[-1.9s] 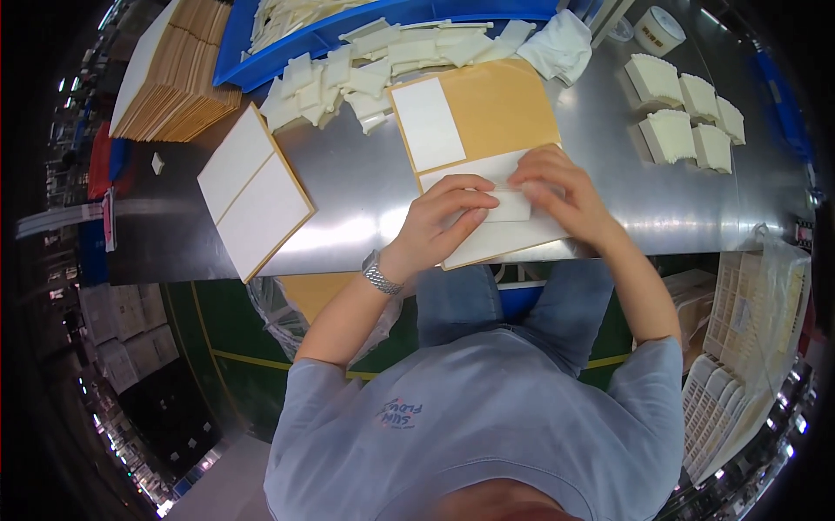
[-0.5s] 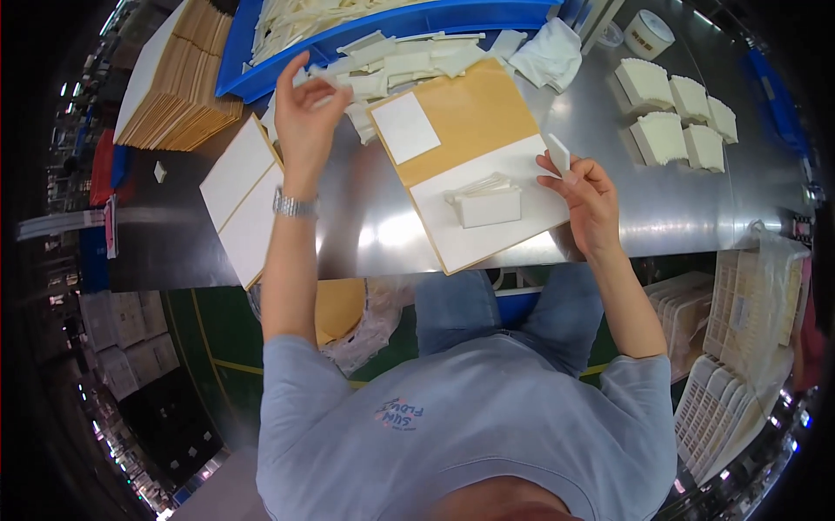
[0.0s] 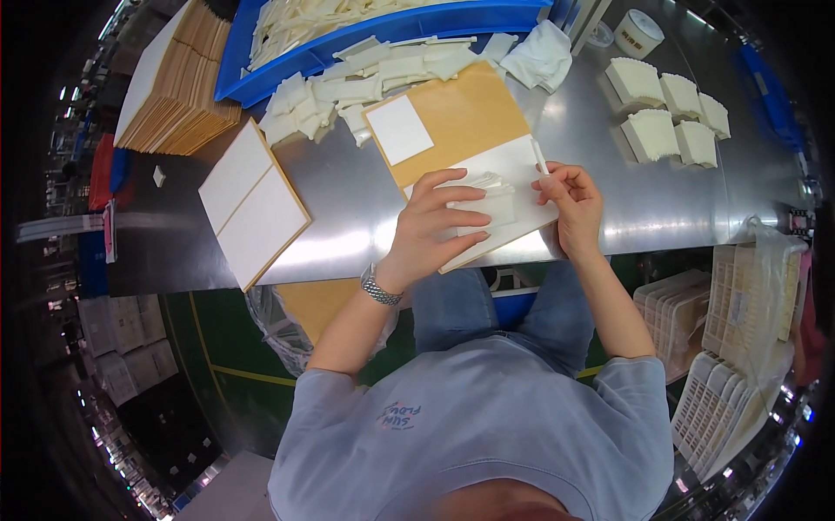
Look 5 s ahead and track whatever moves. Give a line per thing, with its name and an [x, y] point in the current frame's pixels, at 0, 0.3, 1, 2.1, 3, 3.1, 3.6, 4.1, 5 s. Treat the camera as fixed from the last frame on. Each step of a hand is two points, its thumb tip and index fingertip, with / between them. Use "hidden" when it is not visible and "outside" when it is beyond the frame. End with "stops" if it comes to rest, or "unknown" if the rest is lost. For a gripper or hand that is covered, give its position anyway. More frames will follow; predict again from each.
white adhesive pad: [540, 159] [533, 169] [486, 206] [485, 199] [482, 196] [484, 195] [478, 195] [476, 196] [486, 198]
left hand: [478, 236]/[482, 224] [476, 232]/[480, 215] [473, 230]/[461, 181] [481, 222]/[482, 199] [480, 218]/[486, 189] [479, 214]/[486, 184] [484, 211]/[493, 183] [487, 212]/[495, 184] [487, 215]/[494, 189]
right hand: [544, 180]/[548, 178] [541, 195]/[547, 179] [495, 226]/[499, 195] [497, 218]/[502, 175] [511, 205]/[508, 193] [515, 207]/[511, 190] [504, 197]/[497, 185] [497, 199]/[495, 182] [512, 210]/[508, 176]

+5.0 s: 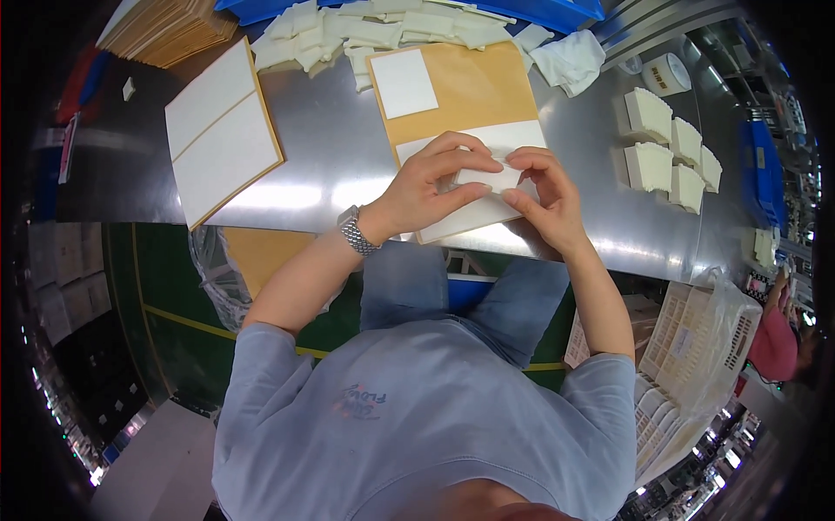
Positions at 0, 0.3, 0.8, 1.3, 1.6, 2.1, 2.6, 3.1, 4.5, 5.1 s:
white adhesive pad: [410, 100] [410, 100] [400, 102] [553, 82] [586, 132] [550, 149] [545, 152] [542, 148] [479, 178] [474, 178]
white plastic plate: hidden hidden hidden hidden [301, 13] [299, 22] [305, 13] [478, 184] [475, 179] hidden
left hand: [481, 197]/[498, 173] [474, 195]/[494, 180] [466, 204]/[481, 201] [449, 162]/[451, 121] [317, 12]/[289, 9] [315, 28]/[289, 28] [319, 22]/[304, 4] [449, 202]/[457, 190] [451, 197]/[465, 165] [453, 198]/[467, 177]
right hand: [506, 198]/[511, 164] [507, 191]/[509, 164] [427, 86]/[409, 74] [574, 97]/[559, 87] [599, 150]/[586, 143] [556, 168]/[554, 171] [552, 171]/[550, 174] [548, 165]/[545, 169] [490, 200]/[508, 179] [486, 206]/[508, 150]

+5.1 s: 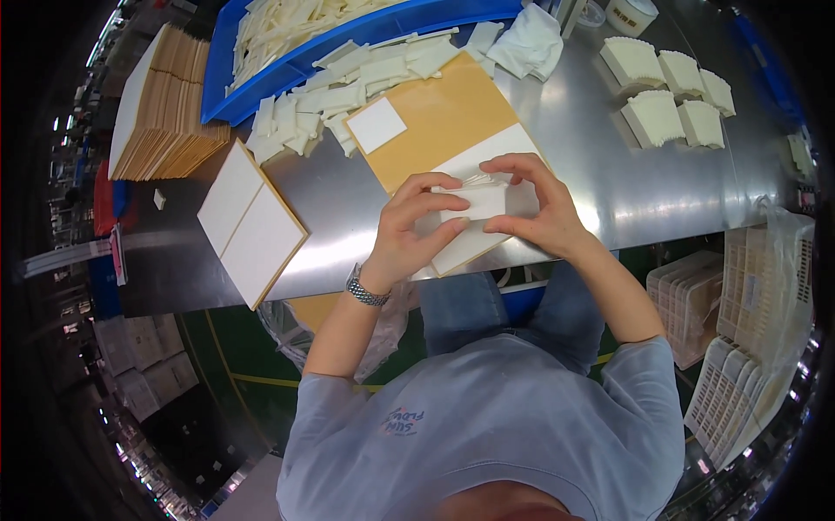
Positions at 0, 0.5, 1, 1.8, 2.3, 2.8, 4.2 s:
stack of white padded plastic plates: [478, 190] [476, 192] [475, 191] [452, 204] [442, 211] [442, 211] [450, 205]
white adhesive pad: [378, 130] [378, 130] [378, 130] [406, 68] [547, 123] [499, 153] [502, 155]
white plastic plate: hidden hidden hidden hidden hidden [282, 122] [401, 212]
left hand: [459, 228]/[462, 207] [459, 226]/[472, 195] [463, 219]/[480, 193] [463, 235]/[460, 214] [342, 144]/[318, 132] [301, 128]/[273, 116] [410, 234]/[388, 225]
right hand: [491, 226]/[493, 166] [484, 216]/[477, 170] [465, 212]/[461, 168] [418, 56]/[405, 51] [548, 130]/[559, 87] [497, 162]/[504, 124] [484, 190]/[514, 167]

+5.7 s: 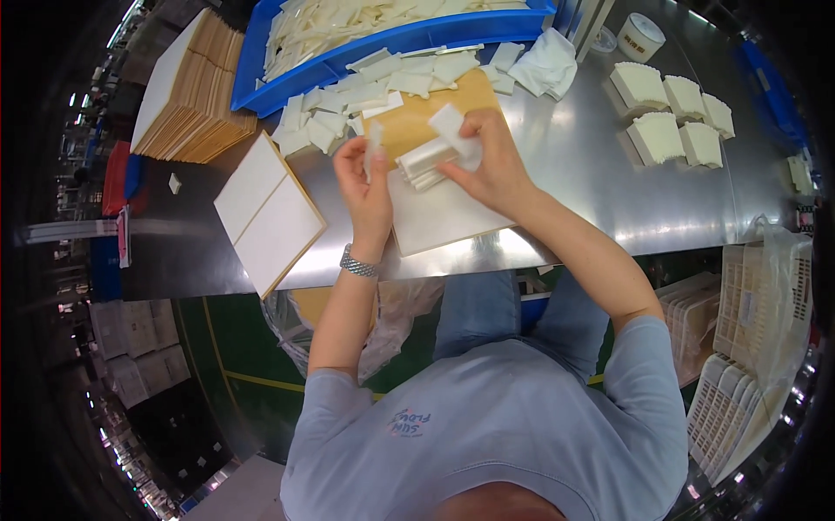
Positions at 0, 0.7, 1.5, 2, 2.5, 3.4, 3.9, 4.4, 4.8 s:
stack of white padded plastic plates: [427, 163] [433, 171] [439, 180] stops
white adhesive pad: [450, 126] [515, 115] [624, 164] [608, 165] [604, 189] [574, 219] stops
white plastic plate: [373, 146] [473, 159] [513, 187] [565, 205] [571, 217] [573, 219] [571, 217] hidden hidden
left hand: [386, 154]/[366, 139] [477, 180]/[465, 154] [509, 208]/[512, 184] [560, 223]/[569, 194] [559, 215]/[560, 198] [556, 234]/[571, 185] [556, 233]/[572, 187] [560, 233]/[574, 188] [557, 234]/[568, 195]
right hand: [447, 162]/[466, 129] [500, 144]/[522, 127] [625, 170]/[624, 169] [611, 180]/[611, 168] [614, 203]/[616, 183] [583, 234]/[590, 201] [581, 232]/[585, 201] [577, 239]/[582, 203] [590, 236]/[598, 194]

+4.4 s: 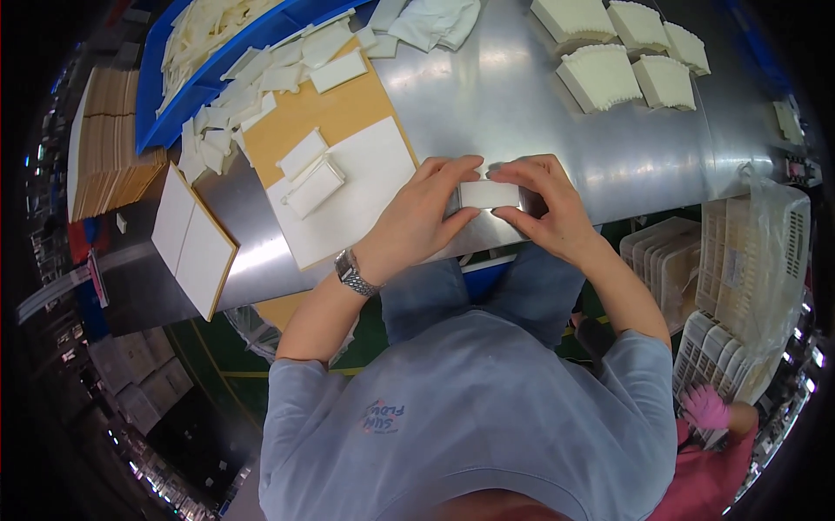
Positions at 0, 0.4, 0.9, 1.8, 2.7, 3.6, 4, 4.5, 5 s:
left hand: [475, 215]/[483, 160] [471, 216]/[478, 168] [470, 216]/[493, 191] [470, 212]/[495, 186] [256, 129]/[256, 107] [246, 113]/[253, 90] [243, 121]/[246, 97] stops
right hand: [501, 216]/[500, 173] [517, 211]/[520, 160] [517, 205]/[513, 179] [530, 174]/[525, 167] [520, 154]/[520, 149] [518, 155]/[517, 151] [518, 153]/[515, 149] [528, 154]/[524, 149] [758, 266]/[747, 263]

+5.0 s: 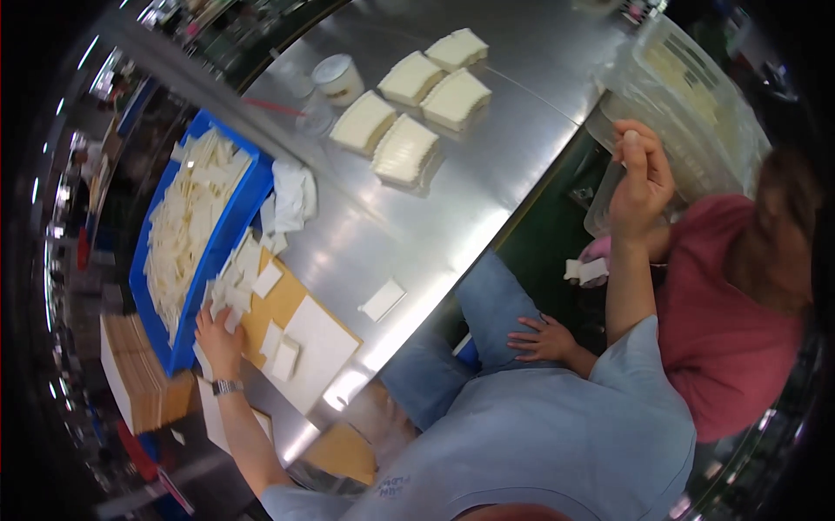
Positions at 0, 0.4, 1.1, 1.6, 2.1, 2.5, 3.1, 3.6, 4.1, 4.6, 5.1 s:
white adhesive pad: [382, 300] [382, 300] [382, 300] [382, 300] [382, 300] [382, 300] [382, 300] [370, 256] stops
white adhesive pad: [236, 313] [236, 313] [236, 313] [234, 304] [263, 247] [369, 233] [392, 274] [400, 242] [399, 296] [392, 308] [391, 309]
white plastic plate: hidden hidden hidden hidden hidden [253, 275] [317, 359] [392, 313] stops
left hand: [236, 329]/[227, 310] [237, 356]/[225, 346] [287, 371]/[274, 358] [300, 369]/[286, 351] [236, 331]/[226, 316] [245, 289]/[247, 264] [335, 362]/[302, 350] [387, 316]/[378, 311] [394, 329]/[368, 296] stops
right hand: [620, 141]/[611, 151] [451, 222]/[448, 212] [278, 297]/[273, 290] [243, 300]/[231, 294] [266, 208]/[262, 225] [373, 238]/[371, 192] [402, 293]/[408, 266] [406, 251]/[410, 243] [415, 297]/[400, 279] [410, 311]/[390, 292] [413, 312]/[389, 291]

